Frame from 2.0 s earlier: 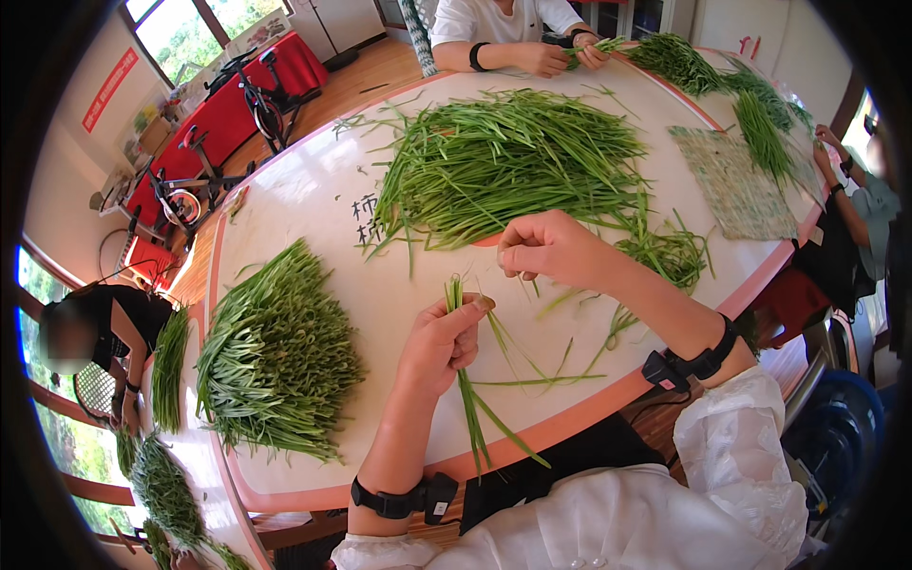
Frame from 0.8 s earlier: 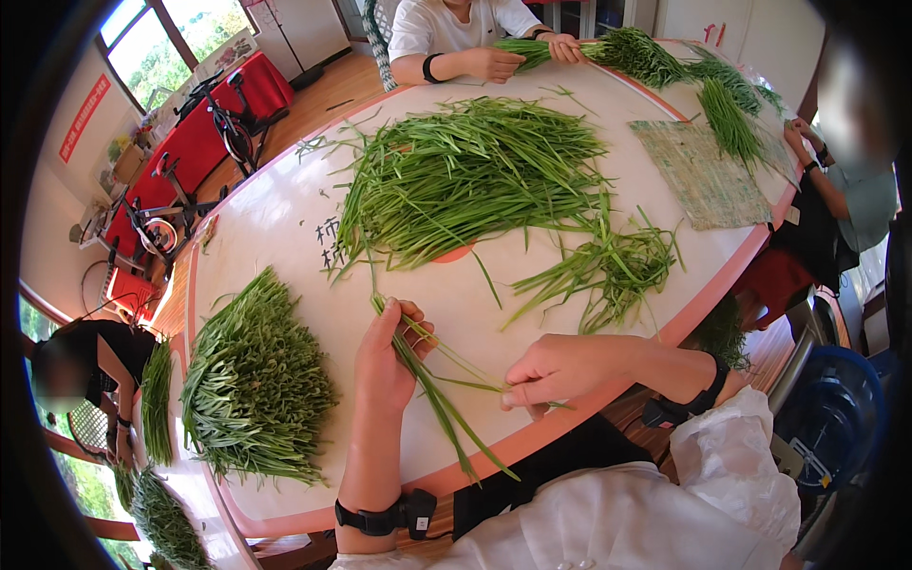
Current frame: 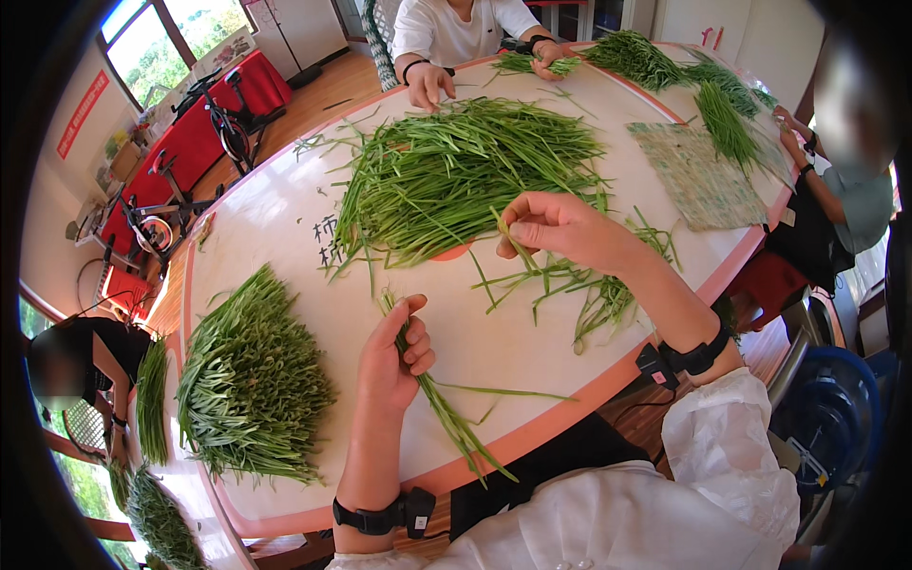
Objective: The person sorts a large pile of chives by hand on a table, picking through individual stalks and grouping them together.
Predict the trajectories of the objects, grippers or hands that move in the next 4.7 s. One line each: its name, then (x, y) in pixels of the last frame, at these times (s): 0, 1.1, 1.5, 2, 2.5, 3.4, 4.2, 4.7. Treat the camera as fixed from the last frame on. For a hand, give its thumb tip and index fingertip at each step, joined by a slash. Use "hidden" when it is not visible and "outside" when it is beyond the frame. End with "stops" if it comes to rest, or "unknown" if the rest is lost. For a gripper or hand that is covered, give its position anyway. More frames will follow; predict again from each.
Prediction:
single chive stalk: (530, 262) (475, 317) hidden hidden hidden hidden hidden hidden
single chive stalk: hidden hidden hidden hidden hidden hidden (526, 297) (477, 352)
left hand: (403, 304)/(420, 300) (408, 301)/(418, 292) (412, 306)/(424, 301) (407, 306)/(421, 301) (412, 306)/(425, 303) (416, 308)/(430, 306) (419, 307)/(433, 302) (451, 318)/(457, 316)
right hand: (515, 231)/(508, 235) (441, 301)/(439, 316) (635, 199)/(632, 189) (545, 288)/(540, 277) (471, 249)/(482, 244) (424, 220)/(432, 211) (495, 254)/(487, 253) (447, 301)/(455, 298)

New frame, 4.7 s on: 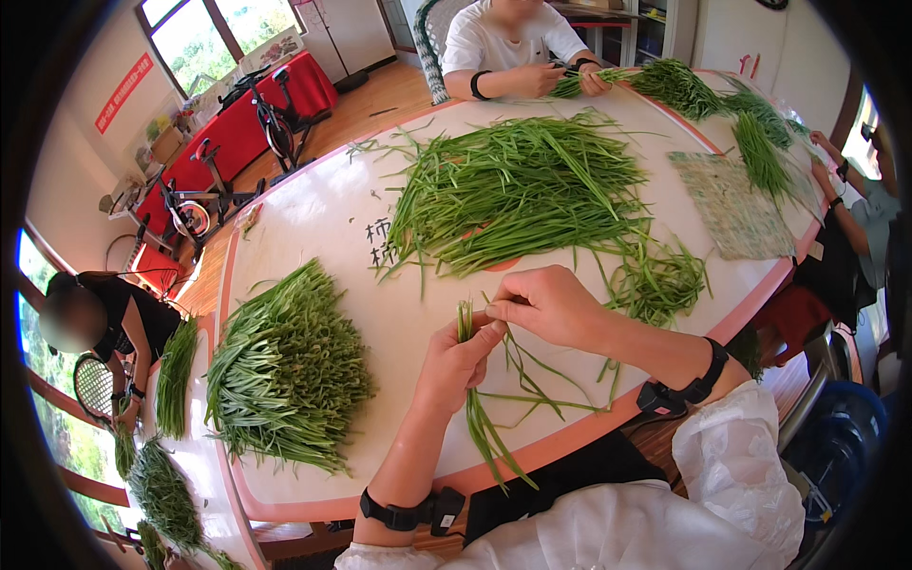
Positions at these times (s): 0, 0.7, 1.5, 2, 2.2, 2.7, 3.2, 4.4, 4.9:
single chive stalk: hidden hidden hidden hidden hidden hidden (528, 249) (539, 318) (529, 321)
left hand: (498, 325)/(503, 324) (494, 324)/(507, 327) (478, 315)/(494, 315) (472, 311)/(488, 313) (462, 308)/(478, 307) (453, 306)/(467, 305) (461, 305)/(473, 298) (446, 300)/(462, 302) (451, 301)/(468, 304)
right hand: (496, 309)/(503, 306) (637, 265)/(645, 263) (502, 349)/(516, 351) (560, 324)/(561, 332) (642, 271)/(644, 269) (507, 245)/(510, 243) (499, 258)/(500, 256) (617, 285)/(610, 288) (529, 328)/(530, 319)

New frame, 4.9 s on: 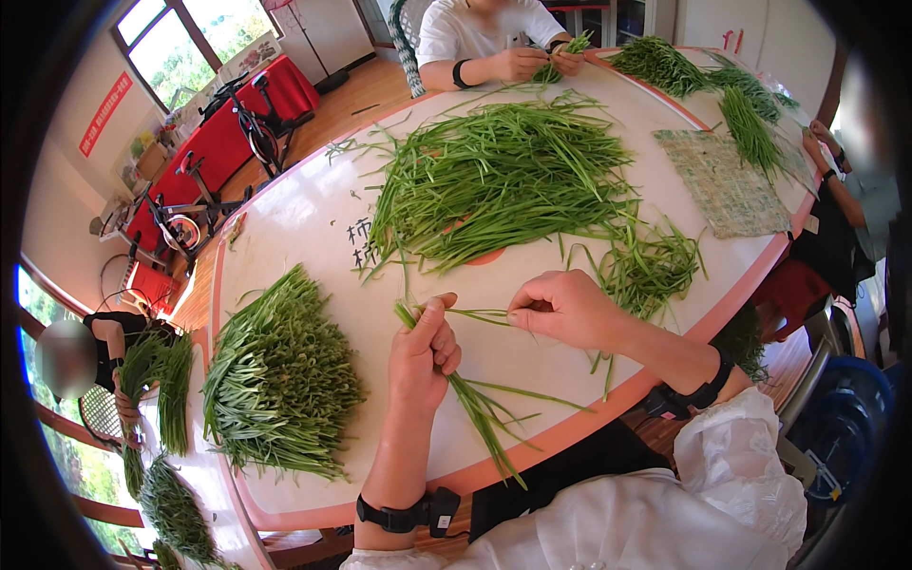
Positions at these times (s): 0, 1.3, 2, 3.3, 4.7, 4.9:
single chive stalk: (516, 315) (524, 353) hidden hidden hidden hidden
single chive stalk: hidden hidden (479, 227) (515, 324) hidden hidden
left hand: (434, 300)/(452, 301) (417, 294)/(442, 301) (433, 299)/(455, 301) (430, 298)/(448, 295) (422, 303)/(433, 291) (431, 303)/(440, 289)
right hand: (516, 322)/(517, 313) (621, 261)/(625, 254) (475, 240)/(472, 228) (643, 234)/(648, 212) (467, 245)/(464, 237) (518, 156)/(510, 158)

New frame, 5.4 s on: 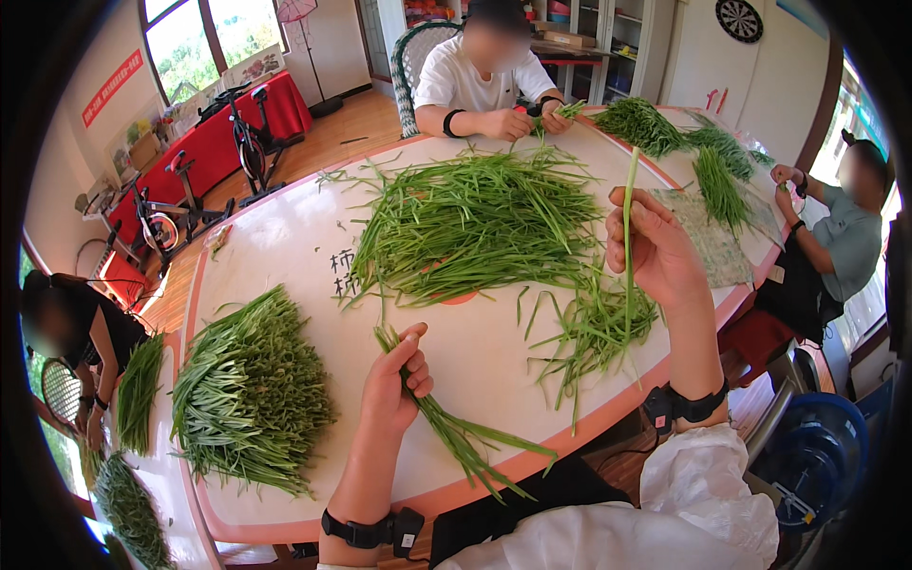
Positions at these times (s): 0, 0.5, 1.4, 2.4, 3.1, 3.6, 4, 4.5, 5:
single chive stalk: (628, 245) (483, 382) (483, 383) hidden hidden hidden hidden hidden hidden
single chive leaf: hidden hidden hidden hidden (427, 347) (429, 324) (480, 298) (526, 313) hidden
left hand: (412, 338)/(422, 327) (423, 334)/(436, 331) (386, 326)/(397, 323) (394, 332)/(403, 323) (379, 330)/(395, 328) (394, 331)/(404, 327) (394, 331)/(405, 326) (399, 333)/(411, 330) (402, 333)/(413, 330)
right hand: (639, 206)/(610, 193) (441, 352)/(422, 332) (516, 379)/(513, 375) (439, 300)/(440, 294) (449, 362)/(461, 368) (444, 321)/(440, 313) (497, 301)/(498, 302) (527, 302)/(526, 297) (448, 285)/(452, 286)

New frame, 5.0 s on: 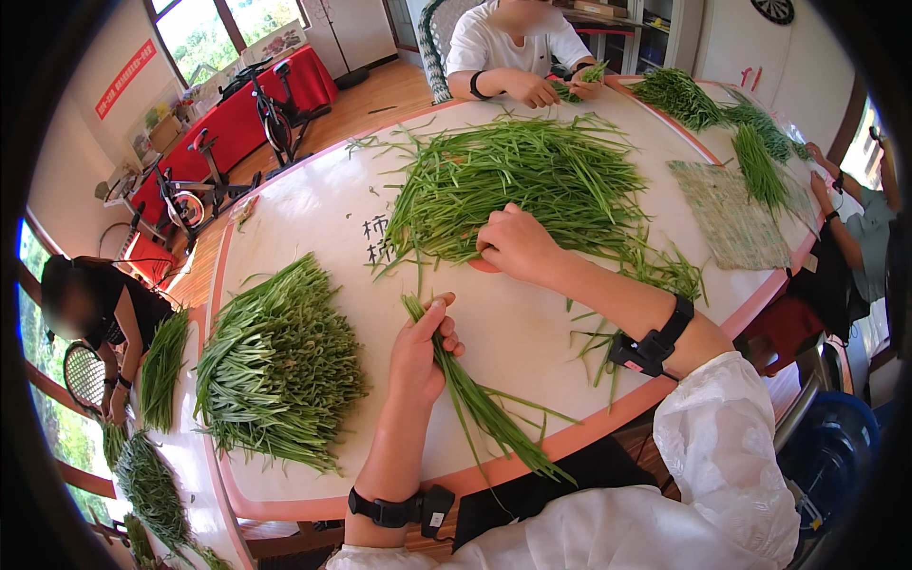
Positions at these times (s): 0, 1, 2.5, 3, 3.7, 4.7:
single chive stalk: hidden hidden (498, 314) (513, 324) (521, 317) (519, 320)
right hand: (486, 252)/(491, 253) (504, 253)/(506, 247) (480, 323)/(485, 309) (467, 287)/(468, 287) (657, 264)/(653, 256) (492, 292)/(496, 297)

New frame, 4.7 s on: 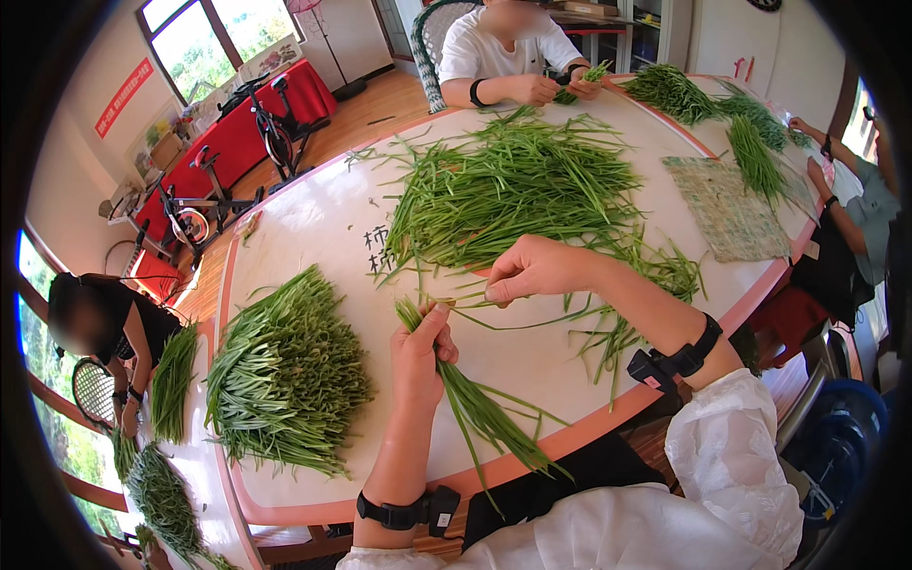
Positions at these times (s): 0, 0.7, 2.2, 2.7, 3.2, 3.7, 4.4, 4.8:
small bunch of green chives: (462, 390) (461, 389) (444, 379) (442, 381) (460, 385) (462, 389) (451, 423) (454, 440)
single chive stalk: (519, 322) (521, 312) (517, 320) (495, 309) (483, 323) (497, 346) hidden hidden
left hand: (440, 306)/(445, 309) (436, 305)/(440, 313) (382, 301)/(388, 303) (382, 303)/(389, 305) (427, 302)/(437, 298) (441, 304)/(456, 302) (493, 352)/(500, 355) (538, 406)/(526, 407)
right hand: (490, 295)/(496, 301) (603, 255)/(610, 264) (609, 331)/(602, 355) (662, 321)/(656, 323) (479, 332)/(483, 312) (484, 353)/(485, 338) (558, 322)/(549, 294) (567, 379)/(565, 372)

